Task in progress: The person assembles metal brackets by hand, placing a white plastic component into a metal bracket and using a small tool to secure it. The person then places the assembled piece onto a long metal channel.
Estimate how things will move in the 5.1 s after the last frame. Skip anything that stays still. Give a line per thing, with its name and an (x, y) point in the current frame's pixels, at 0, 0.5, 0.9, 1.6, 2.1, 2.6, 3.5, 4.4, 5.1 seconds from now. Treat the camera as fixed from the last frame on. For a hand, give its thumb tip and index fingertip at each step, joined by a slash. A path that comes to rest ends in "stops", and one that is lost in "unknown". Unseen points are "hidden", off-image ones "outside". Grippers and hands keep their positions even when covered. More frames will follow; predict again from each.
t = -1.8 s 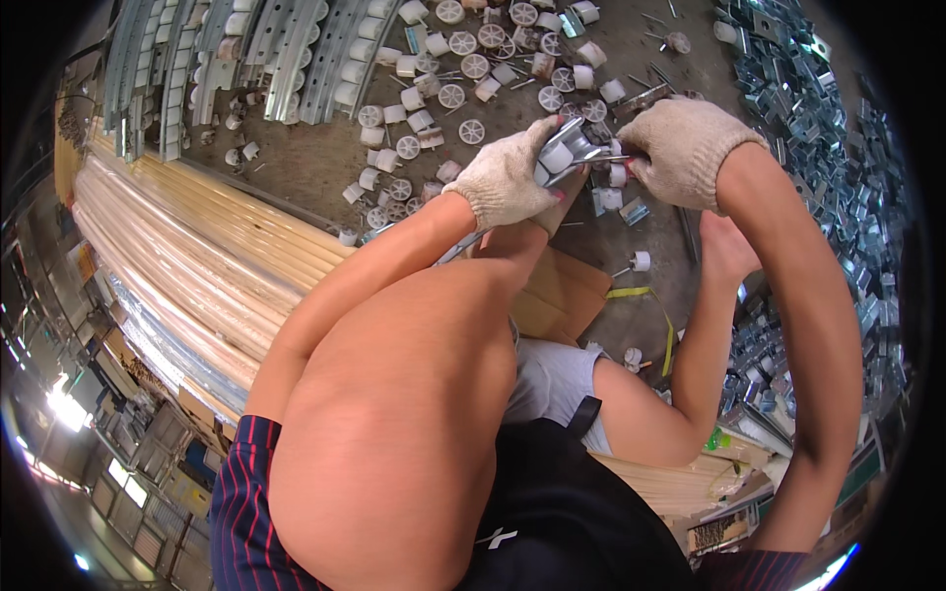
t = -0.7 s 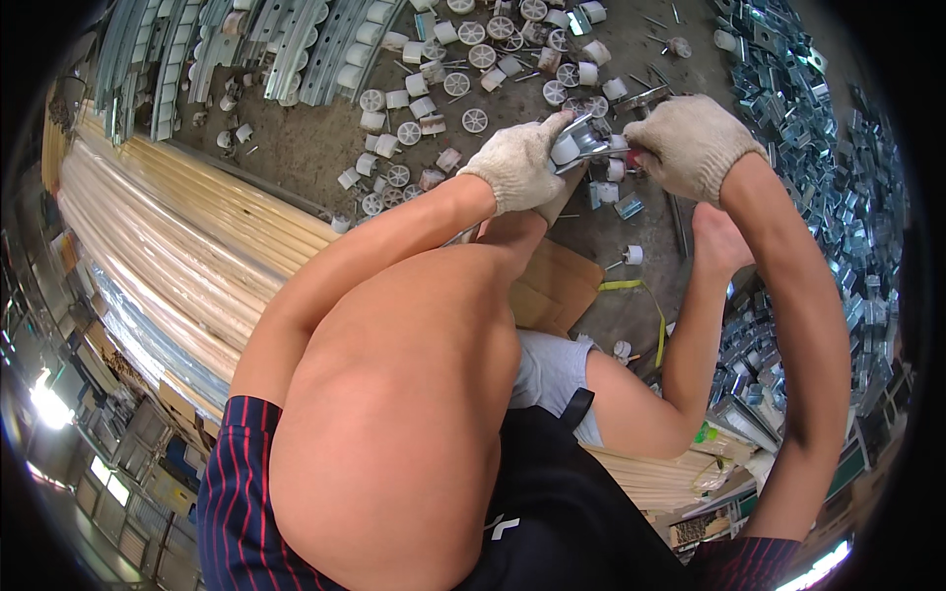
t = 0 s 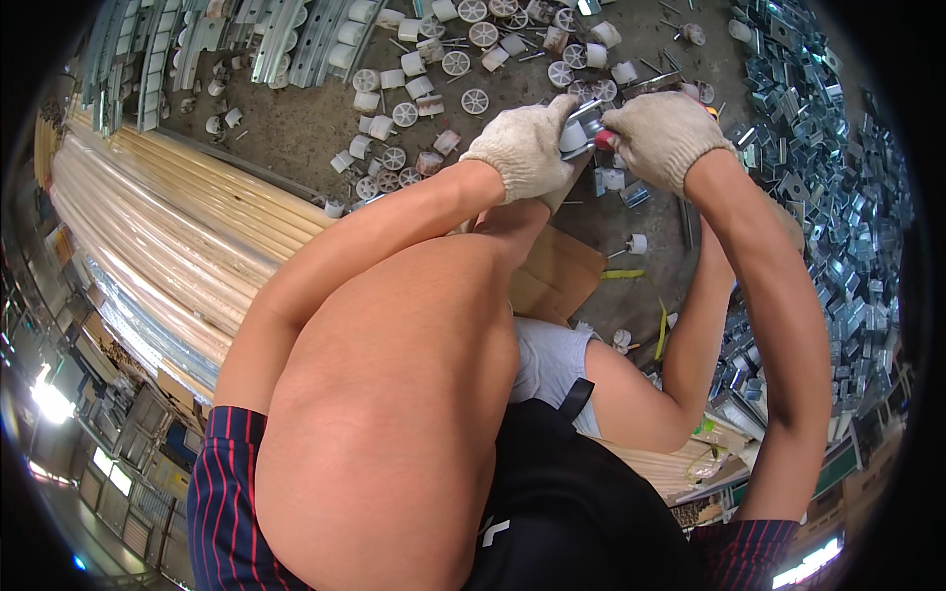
metal roller rail with white wheels: (473, 225) (477, 224) (425, 221) (382, 205) (366, 207) (395, 215) (546, 178) (401, 215) (396, 218)
yellow-handled screwdriver: (683, 105) (736, 83) (770, 70) (705, 193) stops
metal-handled hammer: (684, 210) (684, 210) (684, 210) (684, 210) (684, 210) (684, 210) (684, 210) (663, 121) (735, 184)
metal end bracket: hidden hidden hidden (741, 137) (738, 142) (579, 162) (587, 162) (566, 106) (561, 100)
left hand: (569, 159)/(572, 103) (571, 157)/(557, 115) (518, 177)/(503, 127) (550, 156)/(537, 140) (546, 157)/(534, 145) (552, 207)/(536, 141) (551, 201)/(562, 135) (552, 163)/(530, 96) (548, 153)/(531, 94)
right hand: (611, 136)/(626, 135) (640, 129)/(645, 122) (753, 97)/(753, 89) (753, 146)/(753, 110) (763, 140)/(769, 132) (613, 134)/(610, 134) (627, 128)/(620, 125) (652, 141)/(668, 137) (682, 193)/(689, 157)

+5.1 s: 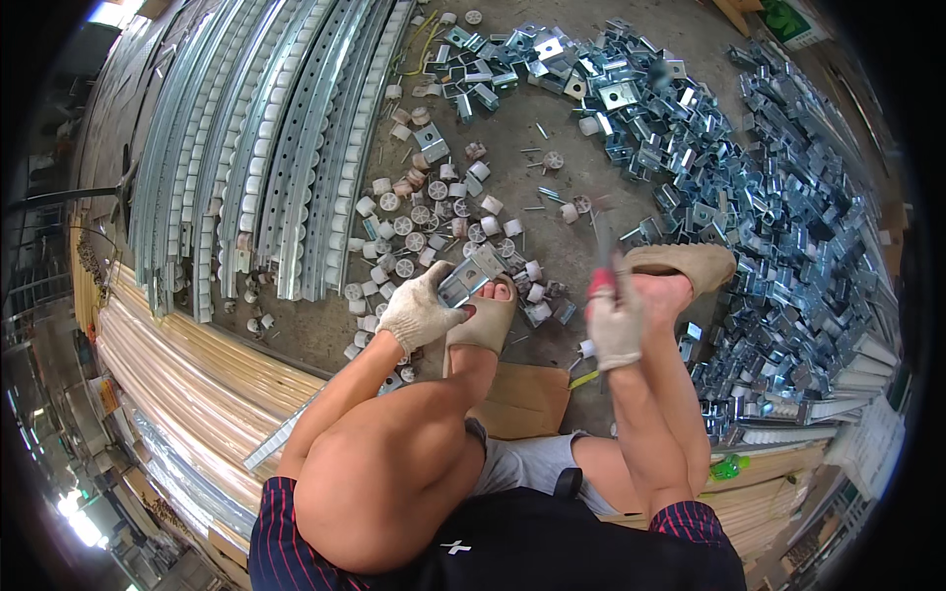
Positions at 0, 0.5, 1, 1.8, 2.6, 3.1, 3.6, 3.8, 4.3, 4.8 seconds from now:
metal roller rail with white wheels: (387, 381) (388, 386) (387, 381) (352, 349) (106, 235) (373, 364) (385, 333) (397, 326) (347, 361) (376, 333)
metal-handled hammer: (605, 263) (554, 270) (570, 266) (590, 269) stops
metal end bracket: (477, 269) (478, 279) (471, 263) (445, 252) (317, 386) (239, 477) (244, 457) (246, 449) (252, 428) (251, 425)
metal end bracket: (430, 143) (430, 143) (430, 143) (430, 143) (430, 143) (430, 143) (430, 143) (430, 143) (438, 139) (573, 224)
left hand: (472, 312)/(454, 274) (479, 316)/(455, 276) (475, 300)/(451, 260) (377, 377)/(366, 373) (215, 290)/(201, 276) (372, 390)/(357, 374) (392, 364)/(373, 334) (441, 310)/(418, 286) (481, 287)/(461, 249) (490, 288)/(471, 271)
right hand: (584, 292)/(578, 262) (570, 302)/(567, 276) (575, 294)/(575, 269) (611, 237)/(622, 215) (644, 184)/(658, 169) (634, 179)/(650, 173) (645, 200)/(663, 187) (589, 184)/(599, 162) (435, 152)/(451, 150) (586, 221)/(588, 222)

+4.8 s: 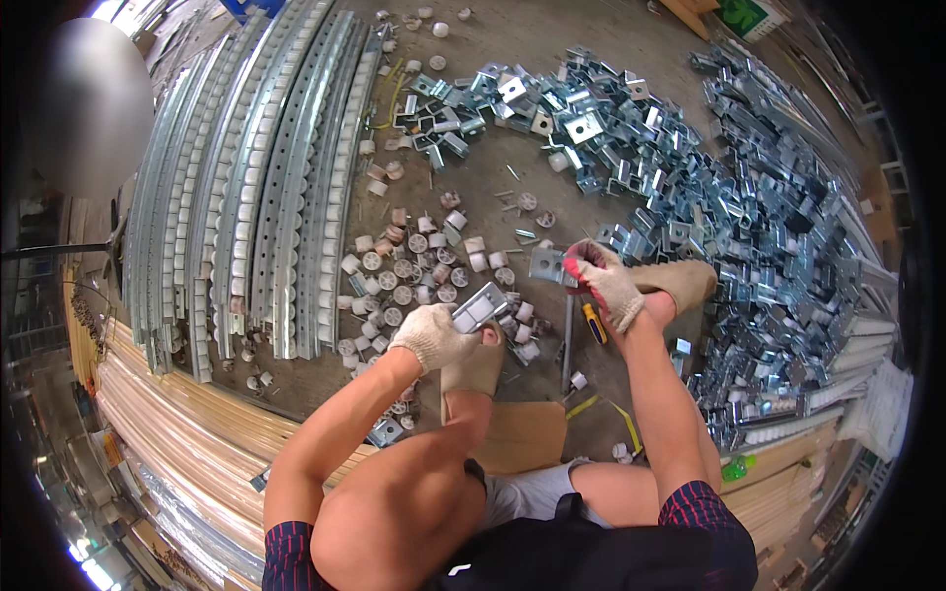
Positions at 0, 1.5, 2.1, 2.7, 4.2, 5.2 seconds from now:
metal roller rail with white wheels: (372, 387) (384, 417) (383, 410) (358, 392) (343, 405) (341, 407)
metal-handled hammer: (569, 325) (569, 325) (570, 304) (640, 296) (585, 303) (574, 318)
metal end bracket: (260, 482) (259, 476) (253, 477) (244, 476) (235, 477) (224, 477)
metal end bracket: (550, 266) (527, 349) (528, 328) (496, 299) (473, 321) (494, 312)
left hand: (477, 335)/(457, 320) (510, 377)/(512, 338) (510, 365)/(504, 319) (486, 338)/(466, 303) (484, 352)/(448, 300) (406, 399)/(384, 366)
right hand: (563, 261)/(566, 260) (536, 309)/(533, 324) (567, 298)/(578, 299) (616, 323)/(605, 317) (565, 346)/(557, 314) (573, 347)/(592, 313)

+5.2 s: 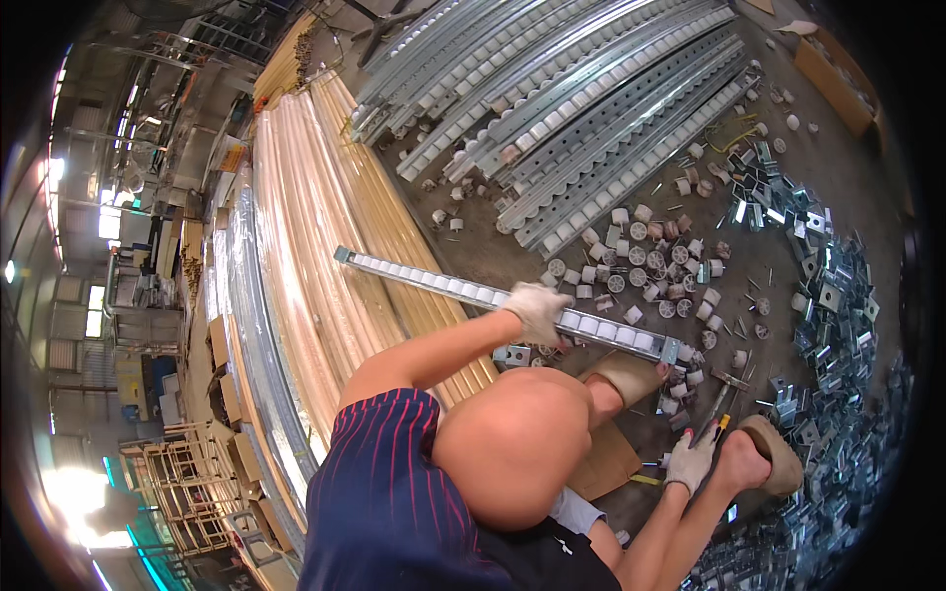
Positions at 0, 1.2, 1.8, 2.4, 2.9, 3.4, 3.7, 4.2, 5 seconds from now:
metal roller rail with white wheels: (503, 301) (759, 178) (837, 306) hidden hidden hidden hidden hidden hidden
metal-handled hammer: (712, 414) (697, 430) stops
metal end bracket: (343, 254) outside hidden hidden hidden hidden hidden hidden hidden
metal end bracket: (676, 353) (659, 483) (812, 513) hidden hidden hidden hidden hidden hidden
left hand: (557, 346)/(564, 306) (749, 407)/(811, 396) (799, 367)/(850, 326) (680, 341)/(709, 316) (659, 322)/(672, 302) (645, 315)/(656, 296) (631, 303)/(641, 284) (616, 291)/(622, 276) (560, 159)/(524, 126)
right hand: (687, 433)/(717, 424) (637, 455)/(658, 452) (648, 469)/(662, 467) unknown

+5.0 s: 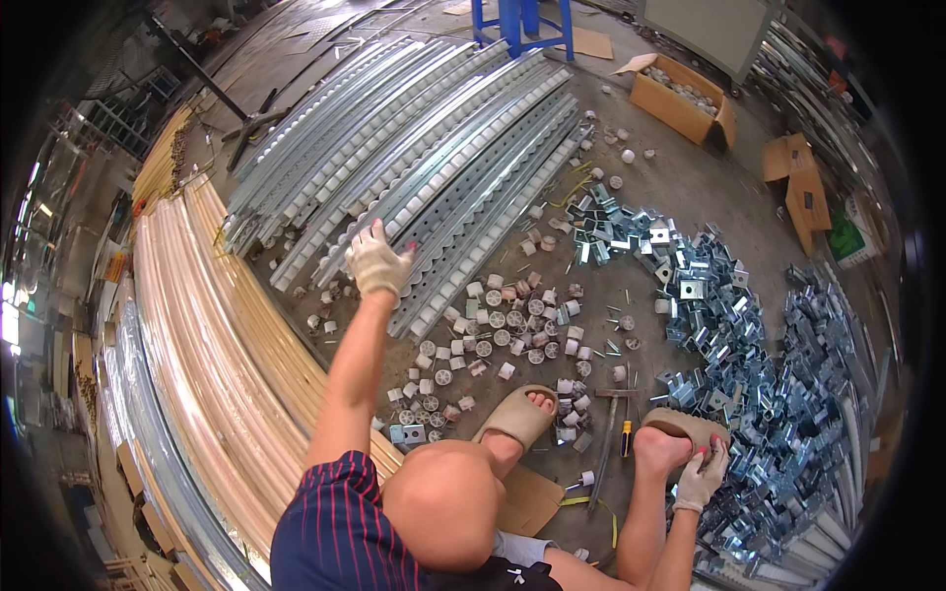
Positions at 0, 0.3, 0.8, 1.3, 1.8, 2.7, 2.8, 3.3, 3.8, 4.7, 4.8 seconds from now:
metal roller rail with white wheels: (451, 165) (458, 170) (467, 213) (428, 422) (477, 421) (395, 422) (401, 434) (476, 430) (480, 433) (458, 436) (366, 459)
metal end bracket: hidden hidden (668, 381) (668, 381) (668, 381) (582, 407) (574, 402) (564, 401) (560, 396) (550, 405) (545, 407)
left hand: (417, 250)/(382, 225) (410, 247)/(386, 225) (366, 349)/(352, 330) (291, 500)/(279, 482) (394, 525)/(413, 507) (536, 389)/(525, 356) (536, 388)/(530, 360) (546, 423)/(534, 396) (546, 429)/(548, 389) (536, 430)/(543, 393) (539, 426)/(544, 390)
right hand: (703, 455)/(719, 438) (691, 459)/(706, 442) (640, 455)/(652, 442) (639, 401)/(648, 387) (680, 402)/(696, 389) (618, 393)/(608, 396) (609, 391)/(601, 392) (591, 382)/(580, 387) (584, 370)/(574, 388) (556, 383)/(556, 382) (555, 378)/(555, 378)

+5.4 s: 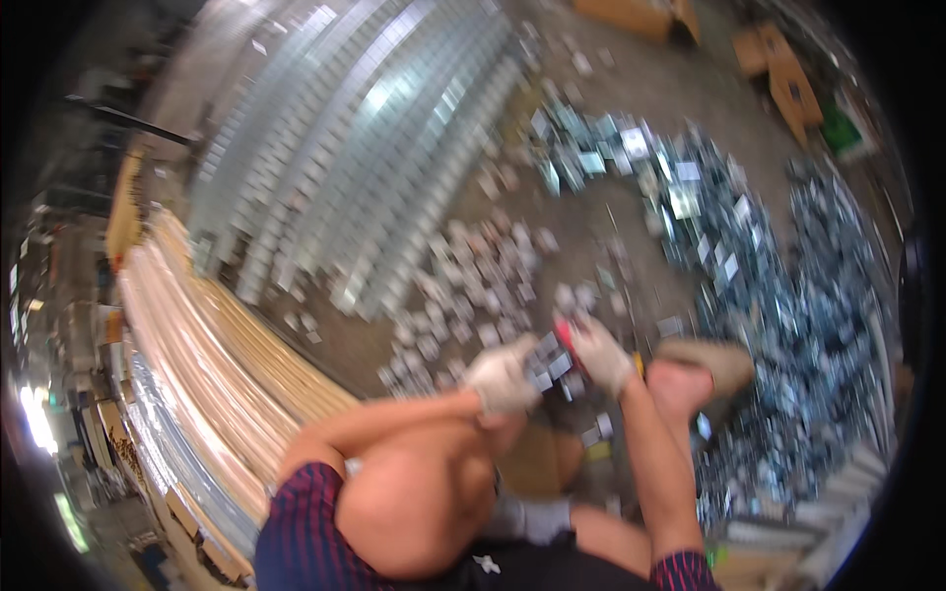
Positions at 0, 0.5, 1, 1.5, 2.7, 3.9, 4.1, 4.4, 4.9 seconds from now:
metal roller rail with white wheels: (355, 465) (458, 425) (528, 383) (427, 411) (384, 409) (397, 387) (413, 394) (424, 395) (430, 407)
metal-handled hammer: (629, 340) (629, 340) (629, 340) (621, 359) (556, 318) (600, 354) (609, 357) (624, 415) (624, 415)
metal end bracket: (550, 359) (555, 359) (549, 364) (607, 295) (607, 295) (607, 295) (607, 295) (607, 295) (586, 285)
left hand: (559, 393)/(556, 370) (545, 383)/(547, 346) (541, 389)/(540, 351) (511, 377)/(502, 340) (495, 348)/(478, 325) (488, 343)/(468, 317) (491, 350)/(480, 324) (512, 360)/(496, 328) (513, 372)/(493, 335)
right hand: (564, 332)/(561, 333) (568, 330)/(559, 334) (558, 335)/(554, 339) (613, 366)/(631, 352) (554, 351)/(550, 322) (600, 375)/(609, 353) (610, 376)/(619, 350) (572, 312)/(561, 303) (612, 287)/(615, 273)

